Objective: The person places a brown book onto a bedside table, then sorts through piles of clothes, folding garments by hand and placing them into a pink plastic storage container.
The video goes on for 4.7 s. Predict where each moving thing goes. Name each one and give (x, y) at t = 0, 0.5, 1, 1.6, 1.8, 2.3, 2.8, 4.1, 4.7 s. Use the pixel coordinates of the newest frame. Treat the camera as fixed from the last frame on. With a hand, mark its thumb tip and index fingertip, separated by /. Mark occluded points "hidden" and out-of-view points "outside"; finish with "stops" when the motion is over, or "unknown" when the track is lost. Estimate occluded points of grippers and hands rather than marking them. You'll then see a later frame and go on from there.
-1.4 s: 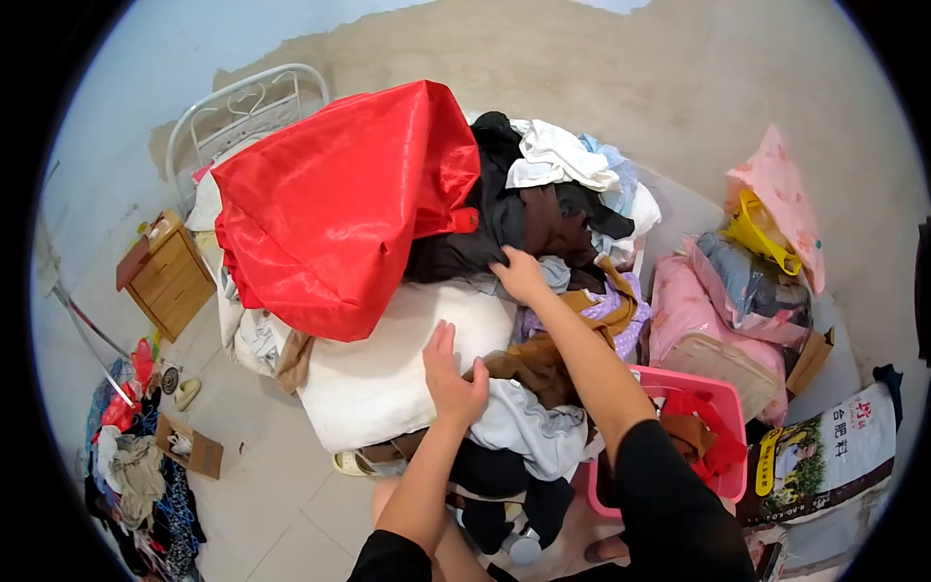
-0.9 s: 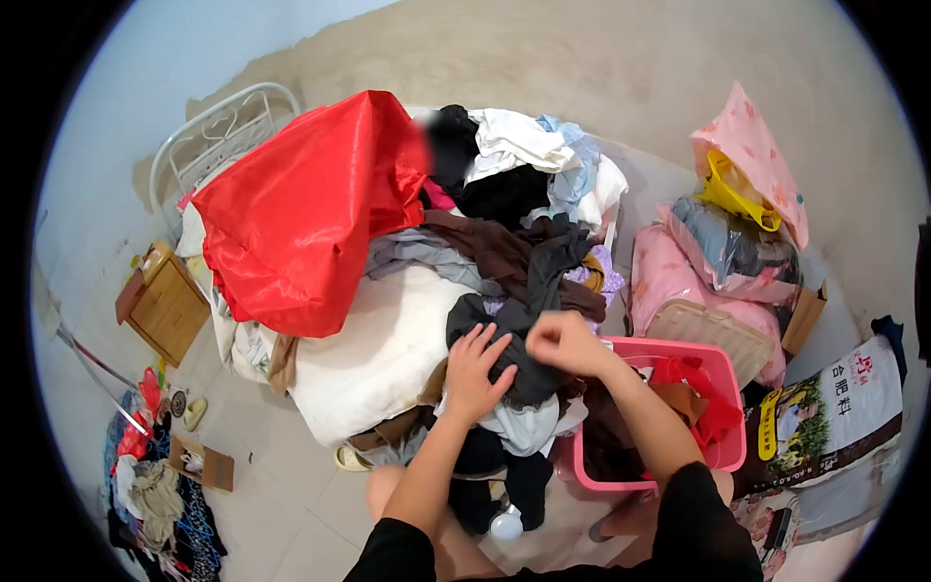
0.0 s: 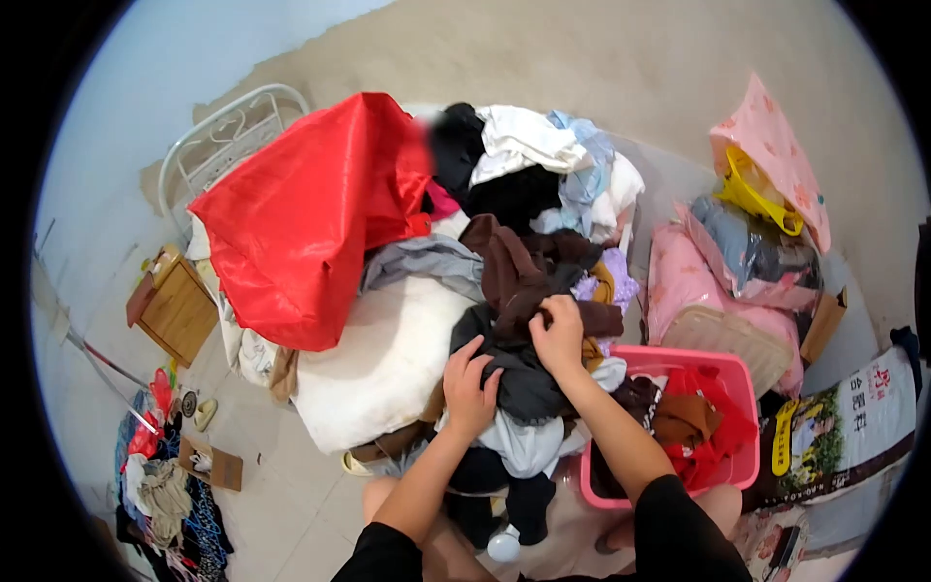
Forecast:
dark gray garment: (516, 378) (490, 336) (500, 336) (529, 450) (473, 480) (448, 496) (461, 499) (667, 550) (701, 425)
dark brown garment: (516, 279) (470, 266) (470, 266) hidden hidden hidden hidden hidden hidden
white garment: (527, 141) (527, 141) (527, 141) (527, 141) (527, 141) (606, 214) (561, 216) stops
black garment: (512, 194) (512, 194) (469, 196) (578, 288) (544, 281) stops
hot pink garment: (441, 201) (441, 201) (444, 218) (522, 308) (517, 326) stops
left hand: (495, 367)/(487, 356) (459, 311)/(448, 301) (456, 311)/(446, 305) (462, 456)/(472, 446) (353, 505)/(373, 486) (363, 521)/(382, 509) (399, 522)/(421, 518) (683, 517)/(685, 512) (671, 468)/(669, 451)
right hand: (535, 316)/(538, 308) (446, 197)/(449, 165) (485, 247)/(488, 245) (587, 374)/(594, 364) (589, 362)/(621, 340) (549, 227)/(548, 218) (516, 444)/(491, 423) (690, 523)/(681, 508) (718, 418)/(705, 413)

